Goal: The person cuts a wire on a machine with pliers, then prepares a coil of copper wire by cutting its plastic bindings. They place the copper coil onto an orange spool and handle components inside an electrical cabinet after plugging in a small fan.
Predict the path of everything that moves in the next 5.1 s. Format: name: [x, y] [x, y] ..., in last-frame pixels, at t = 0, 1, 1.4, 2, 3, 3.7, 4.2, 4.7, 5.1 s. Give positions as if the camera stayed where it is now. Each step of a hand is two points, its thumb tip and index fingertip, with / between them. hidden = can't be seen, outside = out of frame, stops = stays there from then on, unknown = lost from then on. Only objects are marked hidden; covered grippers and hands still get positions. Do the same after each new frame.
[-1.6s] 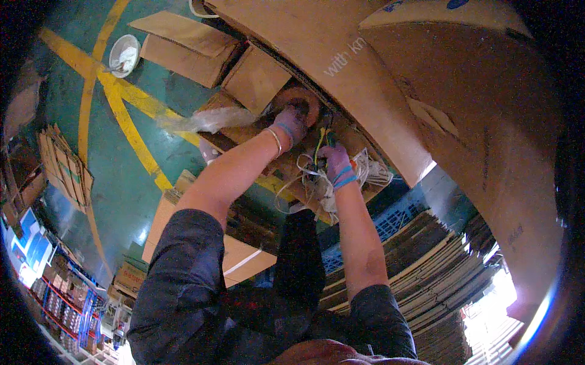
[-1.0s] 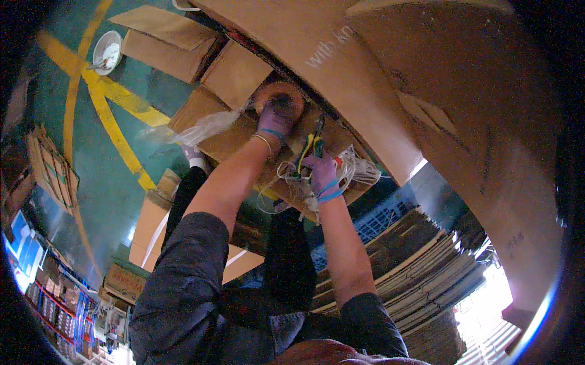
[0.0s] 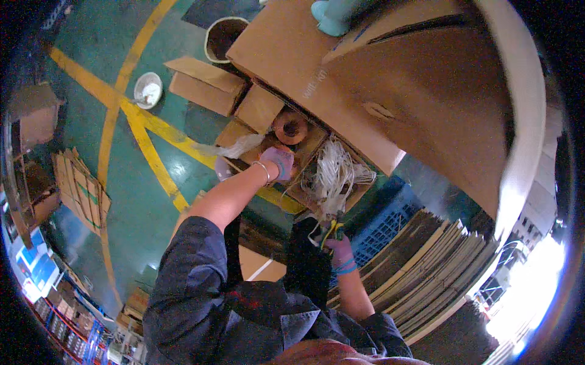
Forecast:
copper wire coil: [273, 153] outside outside outside [378, 350] outside outside outside outside
green and yellow pliers: [333, 228] [432, 346] [451, 359] outside [421, 335] outside [400, 364] outside [396, 364]
right hand: [328, 241]/[328, 227] outside/[410, 350] outside outside [393, 355]/[402, 334] outside outside outside/[380, 364] outside

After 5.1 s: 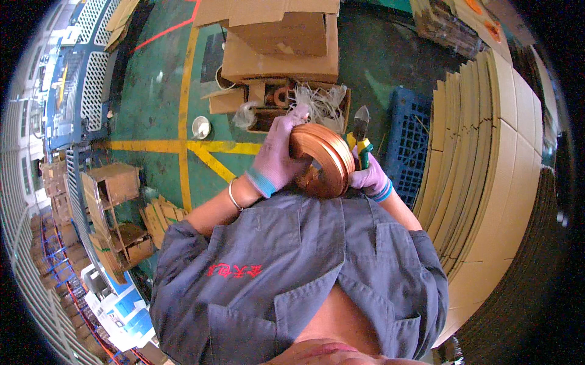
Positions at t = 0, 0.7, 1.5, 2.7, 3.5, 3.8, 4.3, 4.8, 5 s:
copper wire coil: [321, 161] [318, 149] [269, 92] [246, 44] [245, 43] [239, 42] [243, 40] stops
green and yellow pliers: [361, 140] [353, 121] [390, 88] [304, 96] [306, 101] [304, 90] [308, 90] [305, 88] [309, 83]
left hand: [307, 156]/[306, 109] [308, 132]/[318, 105] [262, 76]/[278, 71] [239, 46]/[252, 37] [239, 54]/[226, 31] [234, 54]/[222, 30] [237, 49]/[223, 26] [240, 46]/[252, 35] [231, 42]/[251, 34]
right hand: [343, 181]/[332, 146] [344, 146]/[332, 136] [390, 85]/[370, 74] [313, 135]/[307, 91] [319, 130]/[312, 90] [314, 121]/[308, 82] [320, 120]/[315, 86] [312, 110]/[309, 78] [315, 110]/[311, 74]

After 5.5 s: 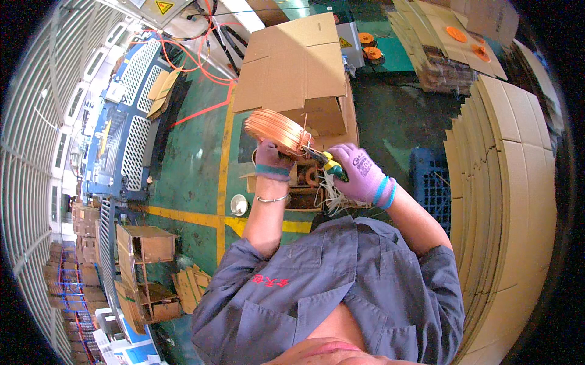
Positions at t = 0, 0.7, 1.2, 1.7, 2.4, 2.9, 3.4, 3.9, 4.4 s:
copper wire coil: [278, 132] [278, 134] [275, 136] [269, 142] [276, 151] [283, 162] [283, 156] [273, 136] [273, 133]
green and yellow pliers: [327, 162] [328, 160] [336, 177] [328, 170] [340, 161] [369, 158] [368, 175] [328, 183] [326, 168]
left hand: [273, 126]/[288, 126] [267, 129]/[278, 126] [259, 133]/[270, 122] [270, 139]/[272, 131] [276, 141]/[273, 129] [279, 147]/[281, 137] [284, 155]/[284, 145] [278, 139]/[275, 125] [262, 137]/[240, 122]
right hand: [335, 178]/[329, 150] [342, 176]/[334, 148] [349, 192]/[343, 169] [338, 190]/[328, 166] [360, 173]/[350, 150] [380, 172]/[379, 156] [373, 192]/[370, 173] [339, 205]/[330, 175] [333, 190]/[331, 165]

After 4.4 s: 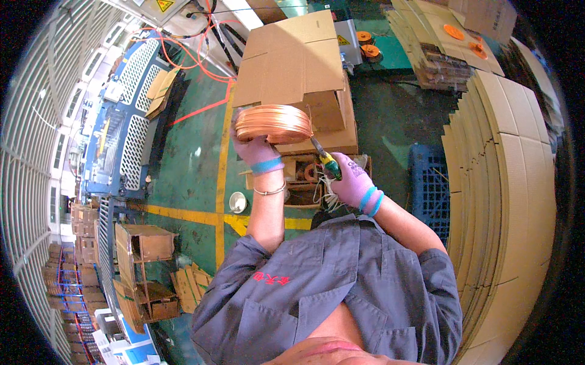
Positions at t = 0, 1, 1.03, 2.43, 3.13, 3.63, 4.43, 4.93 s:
copper wire coil: [273, 124] [273, 123] [273, 125] [258, 142] [270, 142] [273, 145] [272, 148] [259, 144]
green and yellow pliers: [325, 158] [323, 154] [322, 155] [320, 163] [332, 161] [340, 157] [323, 147] [346, 151]
left hand: [263, 127]/[241, 112] [257, 122]/[257, 115] [256, 123]/[256, 115] [257, 121]/[265, 119] [271, 122]/[286, 118] [279, 126]/[293, 117] [280, 132]/[287, 128] [261, 131]/[271, 126]
right hand: [333, 179]/[330, 155] [325, 168]/[325, 146] [325, 169]/[325, 146] [336, 180]/[323, 151] [351, 176]/[335, 144] [364, 164]/[353, 146] [340, 154]/[328, 132] [352, 161]/[353, 148]

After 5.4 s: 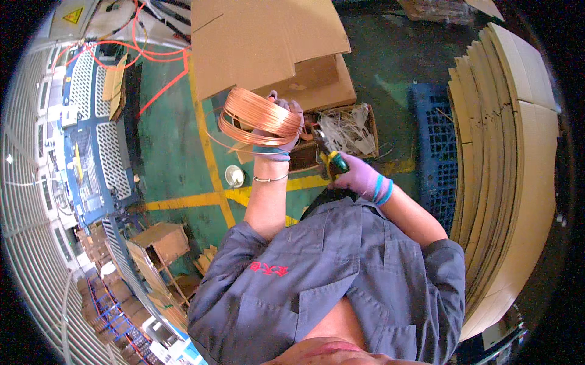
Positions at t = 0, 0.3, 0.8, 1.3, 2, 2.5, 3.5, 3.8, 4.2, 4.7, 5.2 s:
copper wire coil: [261, 117] [264, 107] [255, 112] [264, 93] [283, 83] [287, 81] [377, 74] [424, 51] outside outside hidden
green and yellow pliers: [331, 154] [326, 146] [351, 162] [337, 152] [332, 131] [333, 126] [428, 117] [474, 102] [518, 68] [532, 84] [532, 84]
left hand: [263, 101]/[272, 97] [265, 87]/[279, 85] [254, 89]/[268, 87] [249, 90]/[258, 73] [251, 81]/[266, 61] [269, 79]/[265, 67] [363, 60]/[353, 48] [417, 37]/[411, 22] outside outside unknown
right hand: [334, 184]/[327, 160] [333, 179]/[322, 159] [358, 189]/[351, 157] [339, 178]/[341, 144] [324, 153]/[336, 130] [323, 142]/[325, 136] [433, 128]/[431, 115] [477, 110]/[476, 100] [515, 70]/[521, 71] unknown

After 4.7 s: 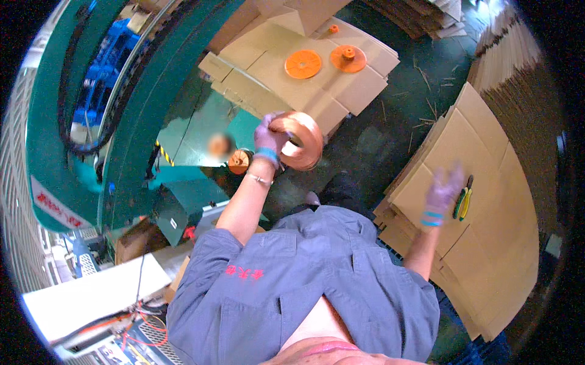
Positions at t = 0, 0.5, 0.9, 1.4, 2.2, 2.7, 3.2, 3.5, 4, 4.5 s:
copper wire coil: [296, 141] [346, 62] [355, 56] [346, 56] [343, 67] [340, 76] [340, 78] [344, 71] stops
left hand: [286, 126]/[281, 116] [338, 65]/[331, 55] [348, 60]/[340, 56] [347, 51]/[334, 57] [333, 61]/[328, 74] [330, 71]/[325, 79] [331, 81]/[326, 82] [335, 66]/[328, 73] [334, 67]/[327, 74] [324, 74]/[325, 70]
right hand: [434, 170]/[454, 163] [370, 55]/[371, 48] [375, 48]/[377, 44] [360, 54]/[358, 46] [351, 59]/[351, 58] [346, 71]/[348, 66] [347, 73]/[348, 67] [350, 67]/[352, 61] stops

